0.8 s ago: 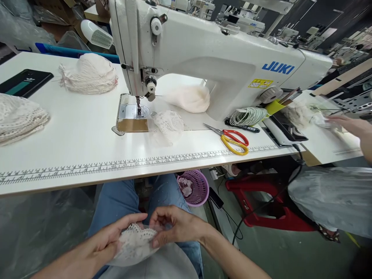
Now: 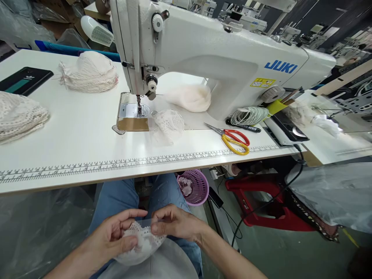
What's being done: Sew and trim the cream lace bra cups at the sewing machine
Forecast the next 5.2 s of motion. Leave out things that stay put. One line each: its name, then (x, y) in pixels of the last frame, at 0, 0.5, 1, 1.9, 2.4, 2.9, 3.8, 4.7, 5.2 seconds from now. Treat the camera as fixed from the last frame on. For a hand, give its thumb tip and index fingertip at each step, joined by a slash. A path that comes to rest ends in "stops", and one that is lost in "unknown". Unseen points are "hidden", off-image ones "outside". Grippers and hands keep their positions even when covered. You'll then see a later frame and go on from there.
cream lace bra cup with mesh lining: (140, 243) (140, 240) (138, 242) (135, 246) (130, 253) (130, 262) (99, 163) (131, 123) (130, 119)
left hand: (141, 232)/(148, 211) (144, 233)/(142, 238) (145, 234)/(137, 247) (142, 238)/(135, 247) (140, 241)/(128, 251) (138, 253)/(127, 262) (120, 144)/(115, 152) (134, 111)/(144, 114) (133, 104)/(139, 111)
right hand: (151, 233)/(156, 234) (150, 244)/(152, 234) (156, 261)/(150, 240) (146, 257)/(149, 242) (139, 263)/(150, 246) (146, 269)/(149, 259) (122, 164)/(125, 167) (139, 112)/(141, 119) (146, 112)/(141, 110)

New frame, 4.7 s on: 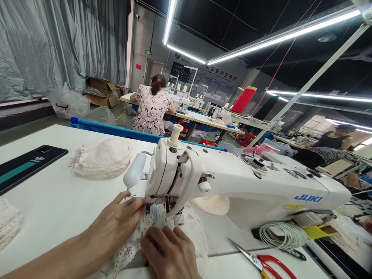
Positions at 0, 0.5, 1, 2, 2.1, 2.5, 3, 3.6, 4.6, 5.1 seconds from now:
cream lace bra cup with mesh lining: (129, 248) (130, 237) (134, 206) (129, 226) (128, 229) outside hidden hidden hidden hidden
left hand: (137, 215)/(149, 218) (139, 203)/(144, 215) (141, 234)/(142, 239) unknown
right hand: (148, 243)/(145, 242) (154, 226)/(148, 221) (145, 240)/(148, 235) (144, 248)/(150, 237) (147, 247)/(151, 238) unknown

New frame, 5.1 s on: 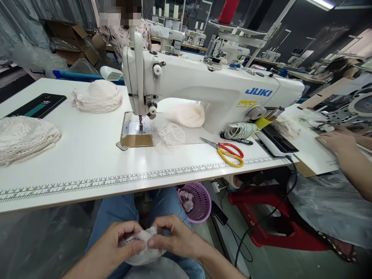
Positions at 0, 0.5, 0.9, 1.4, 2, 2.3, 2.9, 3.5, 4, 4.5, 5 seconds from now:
cream lace bra cup with mesh lining: (144, 247) (142, 247) (144, 245) (146, 249) (145, 250) (144, 259) (147, 255) (142, 256) (142, 249) stops
left hand: (149, 241)/(142, 249) (146, 234)/(146, 243) (146, 233)/(144, 246) (148, 228)/(138, 249) (146, 234)/(145, 247) (151, 239)/(146, 253) (151, 253)/(147, 256) (146, 238)/(143, 250) (145, 238)/(145, 243) (149, 232)/(149, 240) (146, 240)/(146, 245)
right hand: (147, 249)/(157, 244) (145, 249)/(152, 244) (147, 253)/(153, 248) (146, 252)/(155, 242) (153, 266)/(158, 253) (147, 274)/(156, 253) (148, 260)/(156, 252) (153, 273)/(158, 258) (142, 253)/(151, 246) (151, 270)/(159, 254) (145, 249)/(153, 244)

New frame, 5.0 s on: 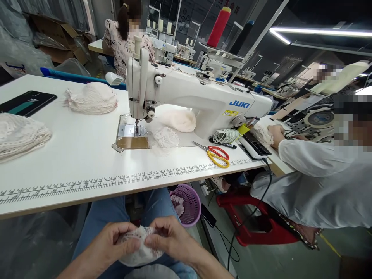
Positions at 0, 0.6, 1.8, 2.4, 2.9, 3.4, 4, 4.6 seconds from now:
cream lace bra cup with mesh lining: (141, 247) (131, 248) hidden hidden (116, 143) (123, 135) (130, 136) (130, 130)
left hand: (143, 238)/(142, 245) (137, 226)/(135, 241) unknown
right hand: (144, 245)/(149, 242) (147, 263)/(149, 253) unknown

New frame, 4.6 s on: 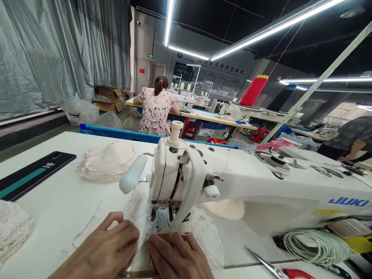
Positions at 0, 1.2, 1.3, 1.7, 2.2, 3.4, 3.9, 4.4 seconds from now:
cream lace bra cup with mesh lining: (137, 229) (137, 218) (136, 218) (137, 218) (136, 216) (138, 240) outside hidden
left hand: (137, 237)/(136, 247) (135, 237)/(145, 251) (137, 237)/(146, 251) (137, 240)/(144, 253) (136, 242)/(149, 249) (151, 217)/(152, 210) (119, 275)/outside unknown
right hand: (148, 267)/(150, 244) (151, 264)/(153, 243) (150, 268)/(154, 237) (144, 269)/(154, 245) (156, 255)/(153, 246) (158, 245)/(154, 237) outside/(145, 256) unknown

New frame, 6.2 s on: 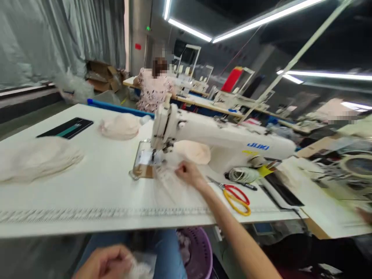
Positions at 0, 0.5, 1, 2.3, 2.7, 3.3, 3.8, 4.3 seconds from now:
cream lace bra cup with mesh lining: (171, 178) (166, 247) (129, 276) outside outside outside outside outside
right hand: (177, 171)/(179, 172) (175, 233)/(166, 233) outside outside outside outside outside outside

